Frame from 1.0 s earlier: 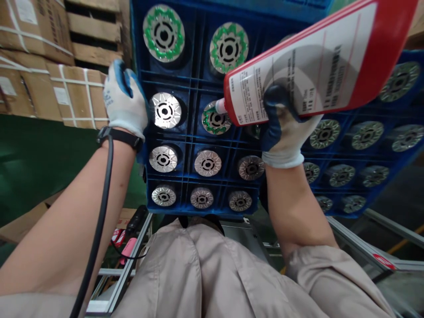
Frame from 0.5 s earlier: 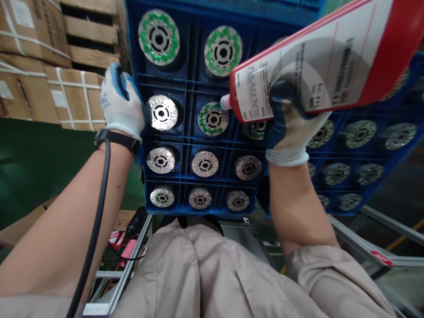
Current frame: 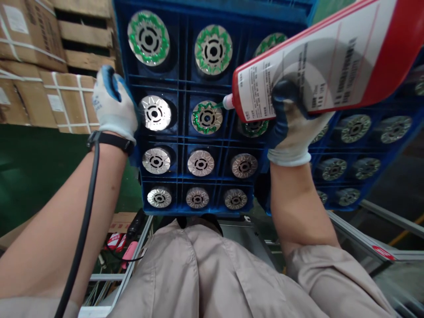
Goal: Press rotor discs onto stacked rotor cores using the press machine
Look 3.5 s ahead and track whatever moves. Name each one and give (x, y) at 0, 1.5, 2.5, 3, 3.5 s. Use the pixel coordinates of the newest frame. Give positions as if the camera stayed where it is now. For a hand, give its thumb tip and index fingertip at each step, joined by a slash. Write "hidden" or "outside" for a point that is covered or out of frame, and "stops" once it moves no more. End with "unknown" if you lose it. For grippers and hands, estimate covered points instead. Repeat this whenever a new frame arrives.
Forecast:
red adhesive bottle with white label: (328, 62) (326, 77) (315, 49) stops
left hand: (117, 83)/(111, 68) (119, 75)/(112, 60) (156, 74)/(149, 56) (158, 80)/(150, 62) (162, 85)/(153, 65)
right hand: (270, 103)/(306, 82) (285, 103)/(292, 93) (266, 95)/(293, 65) (268, 102)/(299, 64) (274, 87)/(301, 61)

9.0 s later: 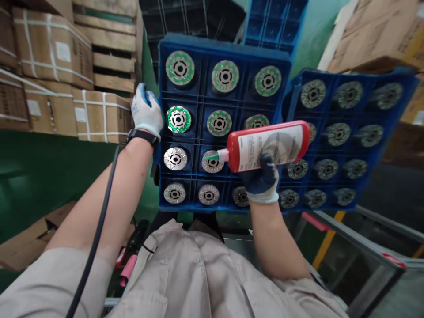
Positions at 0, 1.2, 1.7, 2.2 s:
red adhesive bottle with white label: (267, 147) (276, 128) (279, 125) (283, 122)
left hand: (153, 85)/(145, 83) (180, 120)/(183, 109) (186, 121)/(188, 111) (192, 130)/(192, 116)
right hand: (267, 156)/(265, 138) (248, 151)/(267, 132) unknown

